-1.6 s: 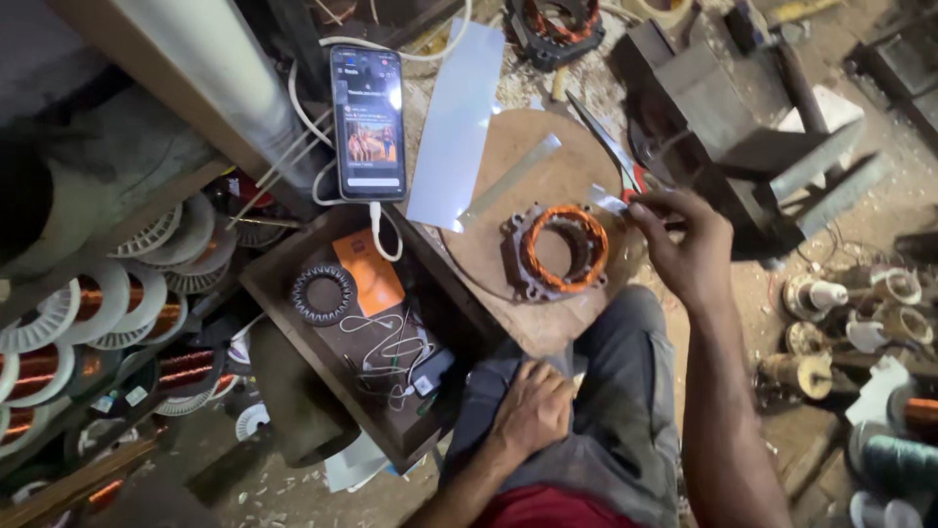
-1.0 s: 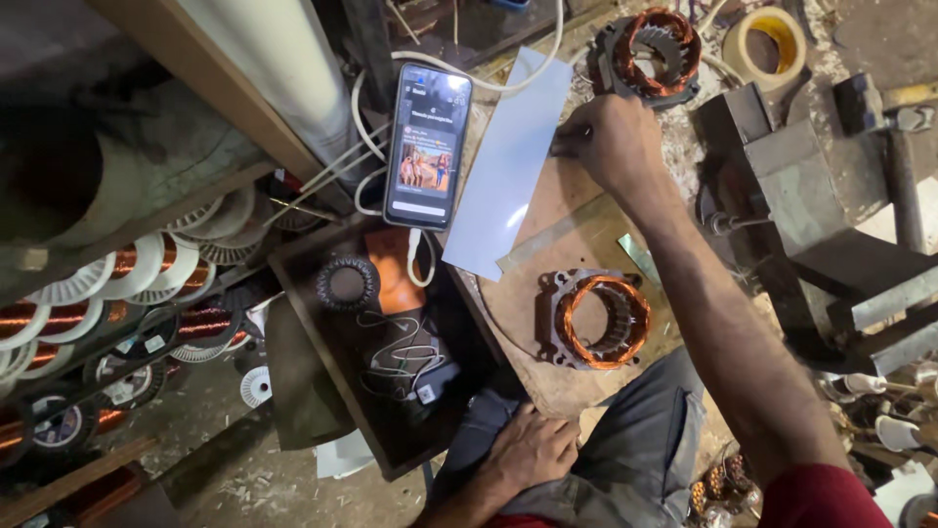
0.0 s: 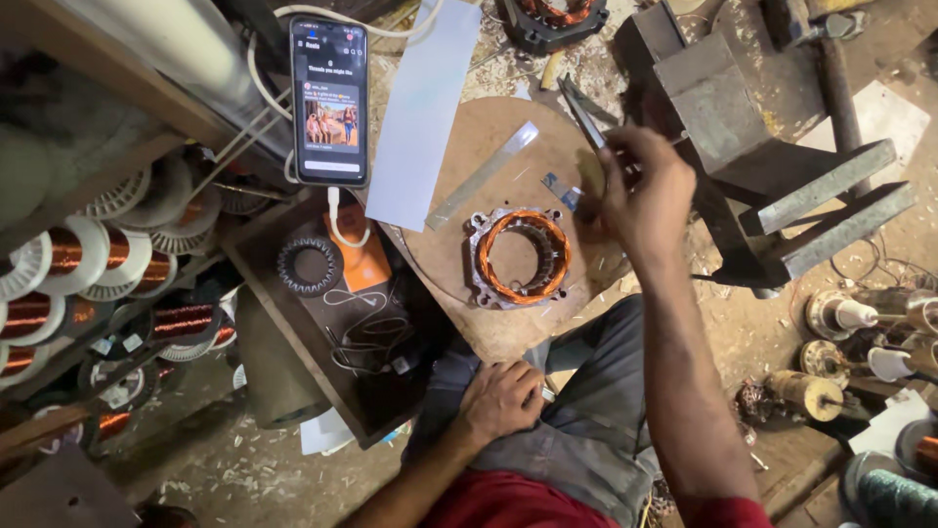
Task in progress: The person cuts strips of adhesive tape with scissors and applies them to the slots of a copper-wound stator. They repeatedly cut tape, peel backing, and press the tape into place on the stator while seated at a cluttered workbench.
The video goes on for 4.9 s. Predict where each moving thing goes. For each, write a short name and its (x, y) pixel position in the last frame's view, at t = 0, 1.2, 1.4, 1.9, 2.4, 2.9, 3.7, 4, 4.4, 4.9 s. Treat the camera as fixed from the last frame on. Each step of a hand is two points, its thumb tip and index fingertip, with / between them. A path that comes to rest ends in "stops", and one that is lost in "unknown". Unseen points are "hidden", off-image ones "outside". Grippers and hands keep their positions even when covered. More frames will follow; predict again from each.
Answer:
red-handled scissors: (601, 144) (600, 238) (583, 232) (623, 250) (633, 405) (562, 492) (618, 486) (633, 472) (616, 509) (610, 515)
olive printed insulation sheet: (281, 359) (281, 359) (281, 359) (281, 359) (270, 357) (263, 335) (659, 229) (648, 238) (649, 298) (678, 311)
olive insulation strip: (481, 176) (577, 167) (562, 163) (539, 153) (515, 143) stops
left hand: (540, 389)/(537, 382) (535, 402)/(529, 392) (536, 399)/(528, 390) (526, 411)/(523, 404) (300, 372)/(311, 385) (276, 363)/(266, 365) (698, 380)/(697, 361) (688, 379)/(657, 334) (710, 447)/(727, 391) (682, 414)/(699, 359)
right hand: (603, 148)/(608, 130) (634, 219)/(644, 203) (619, 240)/(620, 228) (668, 291)/(683, 257) (685, 405)/(646, 395) (603, 523)/(581, 490) (610, 519)/(608, 480) (614, 514)/(618, 482) outside/(606, 493) outside/(600, 525)

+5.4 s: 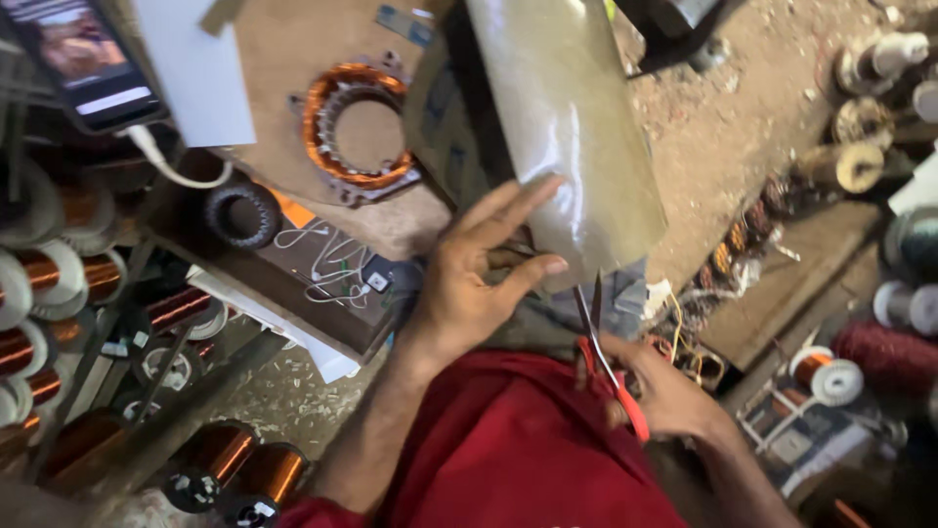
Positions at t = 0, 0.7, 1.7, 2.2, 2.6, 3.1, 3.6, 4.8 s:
red-handled scissors: (601, 359) (582, 356) (572, 345) (578, 349) (569, 354) (568, 361) (571, 353) (559, 329)
olive printed insulation sheet: (542, 139) (562, 162) (558, 169) (568, 174) (556, 177) (554, 190) (561, 191) (559, 181)
left hand: (564, 264)/(558, 181) (558, 279)/(551, 186) (556, 281)/(540, 175) (559, 247)/(535, 140) (540, 270)/(508, 156) (532, 250)/(495, 141) (539, 280)/(513, 174) (538, 286)/(484, 156)
right hand: (604, 426)/(581, 373) (566, 419)/(584, 387) (562, 418)/(576, 380) (557, 408)/(588, 399) (553, 416)/(578, 390) (550, 418)/(582, 404) (547, 413)/(582, 397) (537, 389)/(569, 363)

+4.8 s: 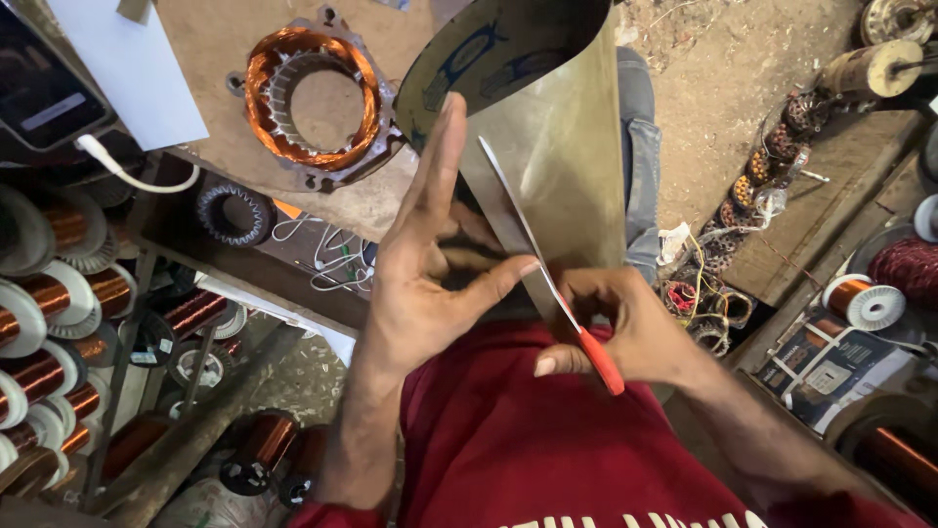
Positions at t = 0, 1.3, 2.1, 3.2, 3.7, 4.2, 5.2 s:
red-handled scissors: (563, 301) (580, 326) (605, 317) stops
copper-wound stator in metal housing: (315, 101) (315, 101) (315, 101) (325, 89) (294, 99) (296, 95) (336, 93)
olive printed insulation sheet: (535, 147) (479, 83) hidden hidden hidden hidden hidden
long olive insulation strip: hidden (222, 17) (442, 264) (323, 161) hidden hidden (432, 8)
left hand: (530, 264)/(448, 127) (387, 84)/(374, 58) (464, 260)/(460, 243) (290, 136)/(298, 118) (268, 160)/(300, 159) (322, 176)/(321, 157) (406, 169)/(414, 128)
right hand: (542, 369)/(575, 337) (592, 383)/(606, 341) (491, 312)/(494, 247) (360, 167)/(315, 163) (403, 155)/(340, 151) (392, 180)/(358, 133) (443, 106)/(451, 60)

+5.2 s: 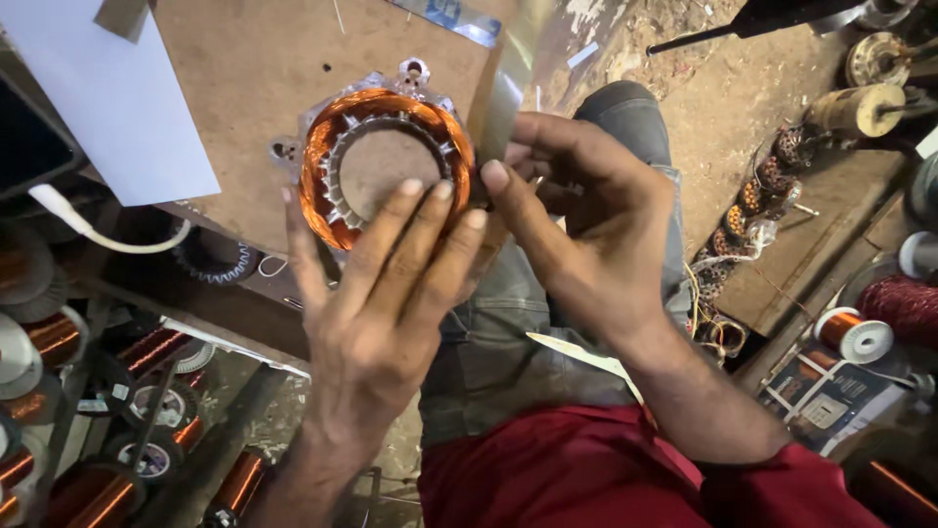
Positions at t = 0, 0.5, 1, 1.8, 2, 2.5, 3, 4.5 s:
copper-wound stator in metal housing: (384, 169) (390, 161) (400, 152) (382, 168) (389, 168) (390, 181) (429, 235) (398, 152)
long olive insulation strip: (507, 81) (467, 87) (399, 53) (560, 80) (470, 87) (409, 99) (448, 107) hidden
left hand: (455, 254)/(477, 216) (474, 258)/(481, 213) (470, 255)/(478, 220) (457, 260)/(466, 216) (457, 270)/(473, 216) (471, 268)/(477, 218) (391, 158)/(383, 155) (500, 209)/(493, 152)
right hand: (507, 189)/(521, 139) (495, 174)/(492, 133) (480, 139)/(466, 110) (503, 187)/(510, 169) (485, 171)/(483, 134) (452, 161)/(454, 106) (484, 178)/(515, 154) (541, 215)/(581, 167)

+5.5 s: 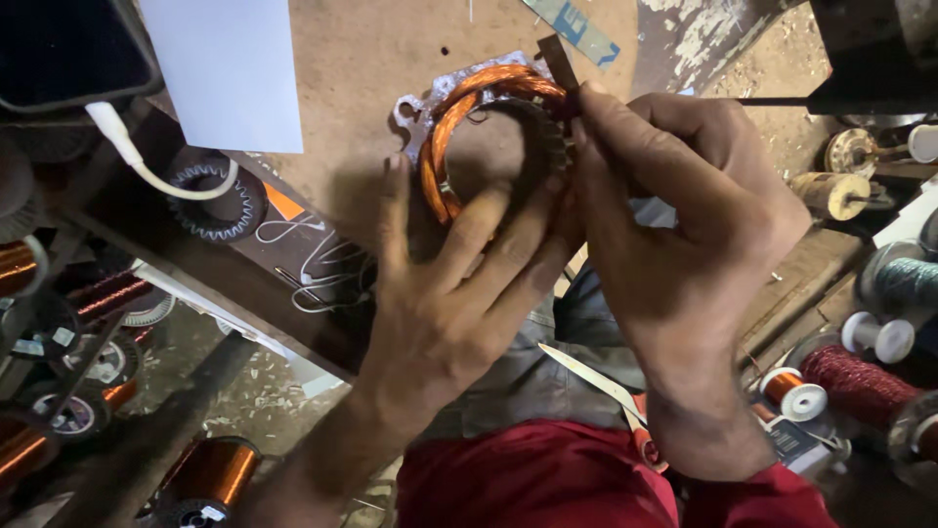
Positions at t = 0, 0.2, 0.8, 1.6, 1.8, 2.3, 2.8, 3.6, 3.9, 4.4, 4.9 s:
copper-wound stator in metal housing: (495, 147) (492, 151) (463, 157) (483, 148) (481, 147) (426, 159) (459, 167) (436, 165) (569, 193) (540, 155) (521, 137)
long olive insulation strip: (558, 67) (553, 81) (581, 178) hidden hidden hidden hidden hidden hidden hidden hidden
left hand: (546, 265)/(573, 220) (547, 257)/(578, 227) (530, 256)/(546, 220) (542, 261)/(565, 226) (546, 257)/(563, 224) (499, 257)/(485, 243) (491, 255)/(483, 237) (478, 246)/(459, 205) (671, 247)/(573, 64) (641, 170)/(631, 88) (590, 218)/(503, 38)
right hand: (593, 134)/(604, 100) (580, 152)/(578, 135) (582, 199)/(636, 144) (605, 186)/(739, 99) (579, 160)/(672, 83) (419, 114)/(458, 80) (690, 222)/(670, 210) (642, 245)/(641, 241) (641, 244)/(637, 242) (676, 248)/(672, 220) unknown

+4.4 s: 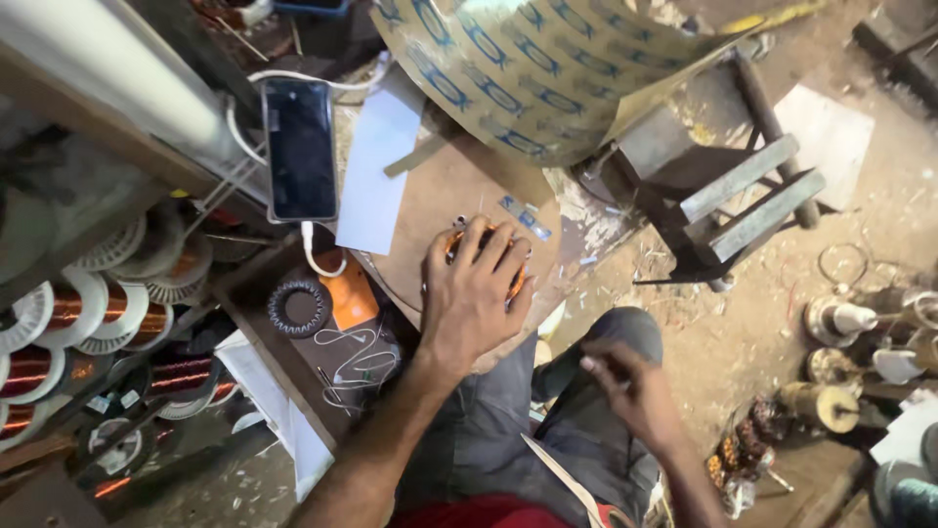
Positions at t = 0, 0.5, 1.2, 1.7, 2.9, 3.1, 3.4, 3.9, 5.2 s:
copper-wound stator in metal housing: (484, 264) (473, 252) (469, 249) (483, 65) outside hidden hidden hidden hidden
second copper-wound stator: hidden hidden hidden hidden hidden outside (475, 201) (457, 272) (442, 289)
olive printed insulation sheet: (550, 73) (511, 32) (706, 4) outside outside outside outside hidden hidden
left hand: (531, 279)/(522, 244) (511, 303)/(465, 216) (497, 307)/(474, 270) (511, 121)/(493, 87) outside outside (429, 143)/(414, 143) (389, 247)/(373, 229) (429, 317)/(435, 310)
right hand: (592, 361)/(592, 346) (614, 36)/(617, 65) (810, 40)/(815, 30) (758, 40)/(762, 53) (747, 61)/(753, 59) (744, 44)/(749, 49) (755, 54)/(744, 72) (477, 352)/(470, 287) (478, 325)/(458, 310)

